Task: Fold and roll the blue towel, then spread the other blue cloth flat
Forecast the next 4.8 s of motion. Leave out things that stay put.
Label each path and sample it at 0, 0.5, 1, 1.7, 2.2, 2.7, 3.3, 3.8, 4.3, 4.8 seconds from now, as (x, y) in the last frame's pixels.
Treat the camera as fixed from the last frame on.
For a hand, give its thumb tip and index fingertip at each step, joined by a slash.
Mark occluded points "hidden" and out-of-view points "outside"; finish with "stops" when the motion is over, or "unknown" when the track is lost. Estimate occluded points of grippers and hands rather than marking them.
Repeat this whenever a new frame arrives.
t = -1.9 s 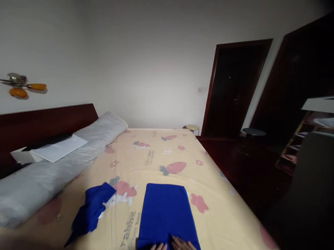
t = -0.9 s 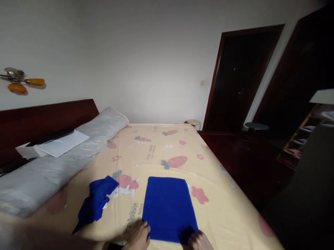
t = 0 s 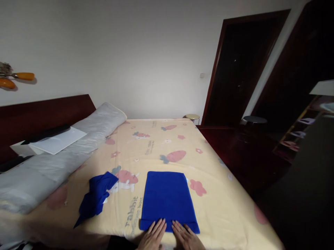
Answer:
left hand: (159, 248)/(167, 225) (150, 232)/(153, 213) (143, 230)/(155, 214) (145, 227)/(149, 225) (141, 229)/(146, 223) (152, 237)/(161, 230) (154, 231)/(158, 229) (146, 220)/(149, 216) (151, 226)/(158, 214) (156, 230)/(162, 217)
right hand: outside/(172, 227) (193, 241)/(186, 221) (194, 235)/(184, 218) (194, 230)/(192, 231) (195, 231)/(191, 227) (186, 241)/(175, 227) (184, 234)/(181, 231) (191, 225)/(185, 215) (183, 231)/(181, 215) (181, 232)/(175, 215)

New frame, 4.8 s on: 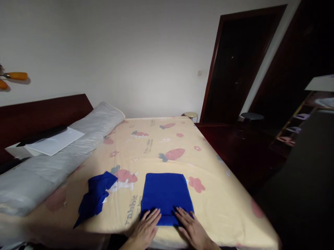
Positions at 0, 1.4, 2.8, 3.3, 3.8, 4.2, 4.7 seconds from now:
left hand: (155, 228)/(162, 215) (152, 208)/(153, 197) (162, 212)/(164, 200) (158, 214)/(158, 201) (155, 218)/(157, 208) (161, 226)/(169, 219) (143, 224)/(150, 215)
right hand: (180, 229)/(174, 212) (183, 209)/(184, 198) (170, 210)/(169, 199) (182, 219)/(174, 206) (187, 220)/(180, 207) (173, 228)/(167, 220) (192, 225)/(185, 215)

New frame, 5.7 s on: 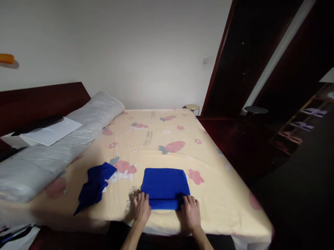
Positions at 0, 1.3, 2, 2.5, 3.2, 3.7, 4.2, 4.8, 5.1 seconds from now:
right hand: (185, 205)/(180, 199) (172, 196)/(171, 188) (176, 200)/(173, 188) (173, 195)/(173, 186) (178, 197)/(178, 188) (172, 207)/(168, 193) (170, 197)/(168, 189) (182, 197)/(182, 188) (180, 201)/(179, 191)

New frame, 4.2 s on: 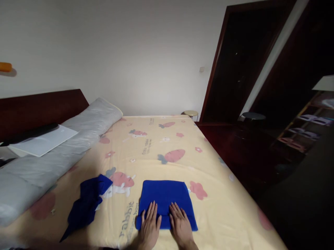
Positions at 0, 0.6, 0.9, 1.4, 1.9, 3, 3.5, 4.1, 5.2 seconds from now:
left hand: (158, 217)/(157, 204) (147, 213)/(146, 202) (145, 223)/(150, 208) (149, 234)/(158, 218) (143, 230)/(152, 216) (152, 223)/(155, 211) (160, 220)/(163, 209) (150, 215)/(152, 204) (156, 212)/(159, 204)
right hand: (171, 216)/(168, 206) (184, 215)/(184, 203) (182, 220)/(180, 207) (180, 230)/(173, 217) (183, 227)/(179, 216) (172, 218)/(171, 209) (166, 220)/(163, 209) (179, 212)/(179, 203) (169, 211)/(168, 202)

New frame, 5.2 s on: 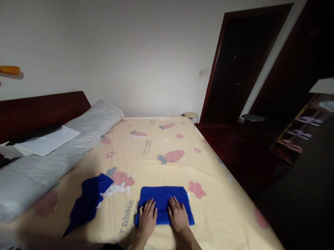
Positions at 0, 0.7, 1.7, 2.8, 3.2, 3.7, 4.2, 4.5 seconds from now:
left hand: (156, 210)/(158, 203) (162, 209)/(163, 200) (156, 230)/(165, 214) (143, 216)/(147, 210) (156, 215)/(161, 205) (148, 208)/(150, 199) (160, 203)/(160, 195) (145, 201)/(145, 192)
right hand: (168, 209)/(167, 201) (166, 210)/(164, 200) (171, 227)/(166, 217) (184, 216)/(179, 212) (168, 216)/(163, 205) (176, 206)/(178, 198) (166, 203)/(166, 195) (179, 201)/(182, 192)

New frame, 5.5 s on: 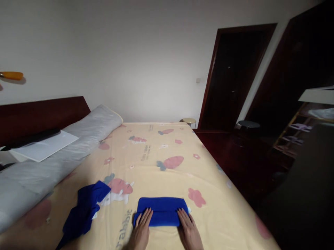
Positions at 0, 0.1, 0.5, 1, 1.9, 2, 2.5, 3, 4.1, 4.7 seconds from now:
blue towel: (163, 211) (162, 211) (162, 221) (161, 216) (163, 215) (163, 215) (162, 215) (162, 214) (160, 218) (161, 218)
left hand: (142, 228)/(152, 211) (141, 228)/(151, 211) (141, 224)/(146, 215) (152, 226)/(157, 208) (141, 223)/(145, 206) (145, 223)/(148, 205) (159, 221)/(161, 206) (147, 221)/(149, 204) (129, 225)/(138, 212) (128, 224)/(139, 209)
right hand: (181, 226)/(177, 211) (181, 224)/(176, 212) (182, 222)/(177, 223) (165, 226)/(162, 208) (183, 219)/(180, 204) (180, 219)/(178, 203) (170, 223)/(164, 206) (174, 220)/(173, 205) (183, 223)/(178, 212) (184, 222)/(180, 210)

